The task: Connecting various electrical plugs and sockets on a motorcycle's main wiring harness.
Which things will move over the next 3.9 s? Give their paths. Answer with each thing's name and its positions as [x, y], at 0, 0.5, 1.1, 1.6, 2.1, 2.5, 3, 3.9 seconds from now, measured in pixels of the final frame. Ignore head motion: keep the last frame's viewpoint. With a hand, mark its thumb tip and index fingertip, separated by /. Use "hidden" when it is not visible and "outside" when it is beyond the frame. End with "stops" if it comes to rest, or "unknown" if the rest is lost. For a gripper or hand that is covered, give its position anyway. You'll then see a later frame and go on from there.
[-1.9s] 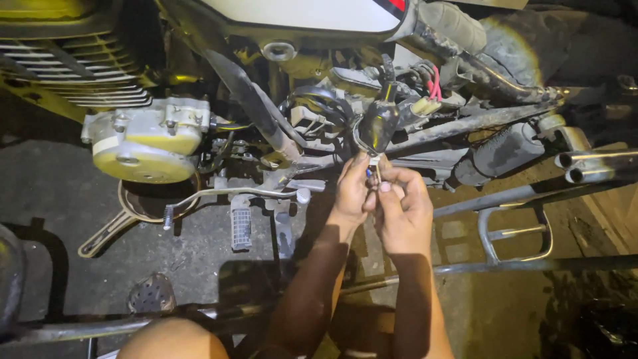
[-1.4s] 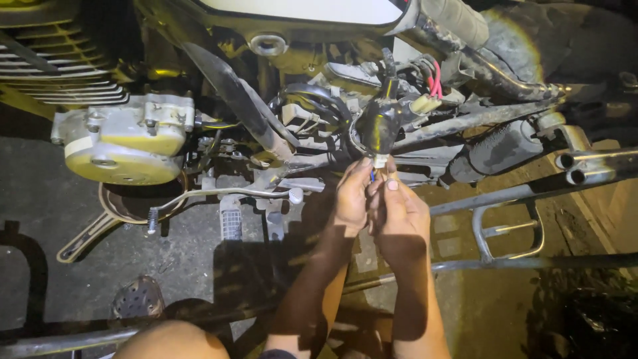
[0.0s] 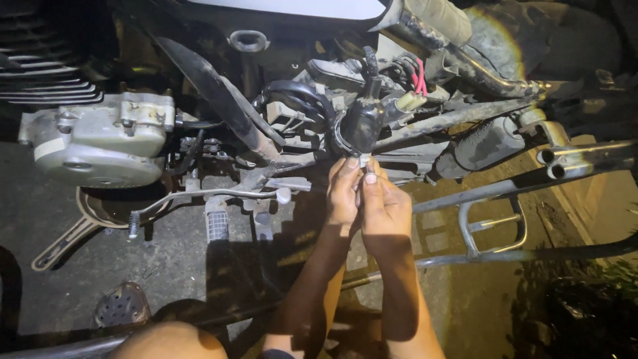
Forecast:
white plastic connector with wire lead: [364, 160] [362, 160] [355, 163] [353, 162] [350, 169] [349, 175] [348, 184] [354, 173]
left hand: [358, 160]/[375, 169] [353, 163]/[367, 172] [349, 157]/[361, 174] [349, 157]/[359, 176] [347, 159]/[343, 181] [346, 161]/[349, 173] [337, 180]/[343, 203] [339, 171]/[335, 174]
right hand: [370, 174]/[354, 202] [367, 171]/[347, 182] [380, 168]/[386, 165] [368, 158]/[384, 153] [390, 156]/[402, 151] [368, 170]/[379, 162] [363, 168]/[377, 166] [350, 190]/[355, 176]

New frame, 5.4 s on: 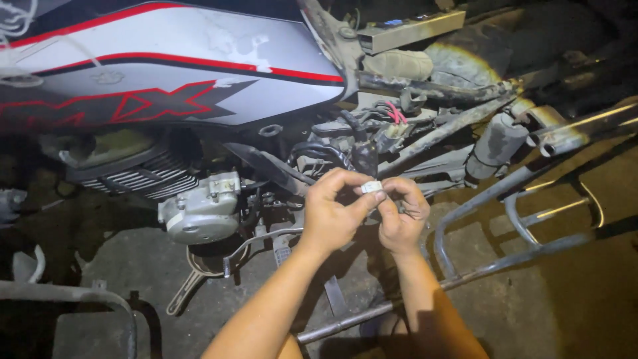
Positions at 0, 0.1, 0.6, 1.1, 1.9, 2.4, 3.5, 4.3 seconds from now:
white plastic connector with wire lead: [371, 186] [365, 184] [354, 175] [348, 178] [333, 198] [312, 200] [300, 202] [346, 215]
small green-handled screwdriver: hidden hidden hidden [393, 210] [365, 239] [349, 245] hidden hidden
left hand: [378, 193]/[370, 180] [372, 191]/[363, 175] [353, 176]/[354, 170] [340, 173]/[349, 171] [326, 198]/[337, 185] [313, 223]/[308, 214] [291, 226]/[292, 218] [348, 238]/[347, 229]
right hand: [383, 190]/[386, 189] [381, 189]/[385, 187] [372, 183]/[375, 180] [366, 184]/[367, 179] [338, 214]/[342, 214] [320, 225]/[322, 215] [315, 246]/[301, 226] [369, 242]/[354, 231]

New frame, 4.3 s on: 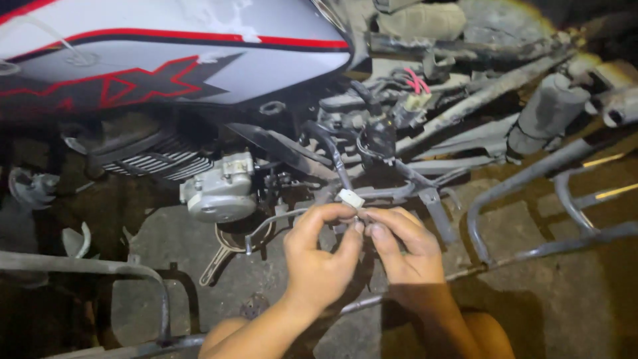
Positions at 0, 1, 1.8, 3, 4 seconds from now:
white plastic connector with wire lead: [351, 198] [338, 223] [339, 225] [335, 225] [331, 223]
left hand: [353, 223]/[352, 214] [344, 240]/[340, 229] [345, 240]/[347, 238] [345, 242]/[341, 245] [340, 240]/[340, 238]
right hand: [376, 229]/[361, 215] [365, 250]/[350, 230] [366, 248]/[354, 232] [370, 252]/[354, 235] [360, 250]/[348, 236]

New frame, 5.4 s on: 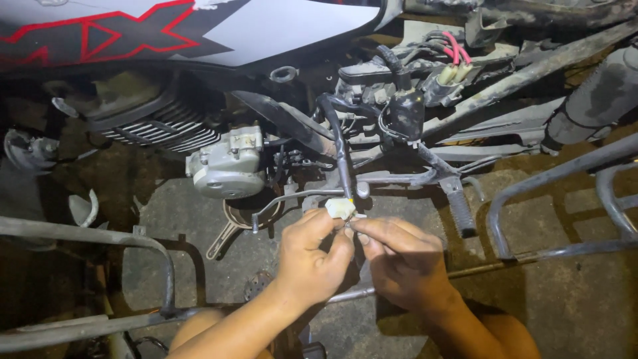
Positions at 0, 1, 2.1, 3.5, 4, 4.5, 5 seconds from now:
white plastic connector with wire lead: [340, 208] [340, 206] [328, 178] [343, 168] [355, 173] [356, 172] [352, 169]
small green-handled screwdriver: hidden hidden hidden [394, 197] [414, 211] [418, 210] [421, 208]
left hand: [341, 233]/[352, 229] [344, 232]/[352, 236] [326, 202]/[306, 159] [329, 173]/[342, 154] [336, 164]/[341, 164] [343, 164]/[356, 152] [335, 164]/[349, 148]
right hand: [373, 240]/[354, 226] [369, 234]/[360, 223] [352, 188]/[345, 184] [369, 184]/[371, 176] [375, 189]/[380, 184] [385, 190]/[374, 185] [406, 189]/[395, 169]

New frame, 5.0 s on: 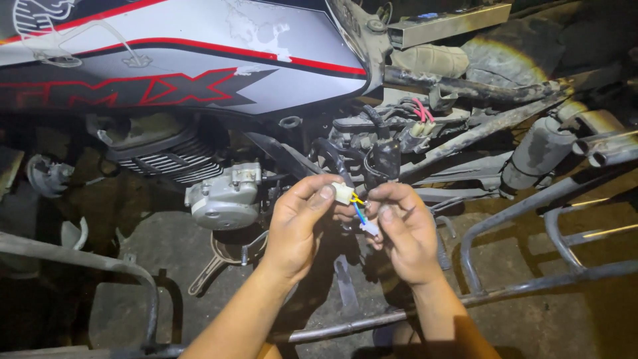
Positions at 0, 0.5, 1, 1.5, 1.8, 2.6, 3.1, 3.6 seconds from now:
white plastic connector with wire lead: [342, 193] [352, 197] [363, 199] [357, 200] [344, 192] [335, 192] [359, 190] [344, 184]
small green-handled screwdriver: [398, 224] [401, 222] [381, 231] [364, 240] [354, 244] hidden hidden hidden
left hand: [329, 188]/[340, 177] [344, 195]/[346, 181] [352, 193]/[358, 184] [348, 187]/[361, 181] [330, 181]/[343, 174] [319, 182]/[328, 171] [356, 200]/[353, 186] [335, 187]/[335, 171]
right hand: [385, 211]/[376, 196] [370, 194]/[378, 195] [379, 200]/[378, 201] [370, 216]/[363, 211] [371, 201]/[362, 198] [360, 196]/[353, 202] [376, 183]/[385, 173] [374, 195]/[371, 191]

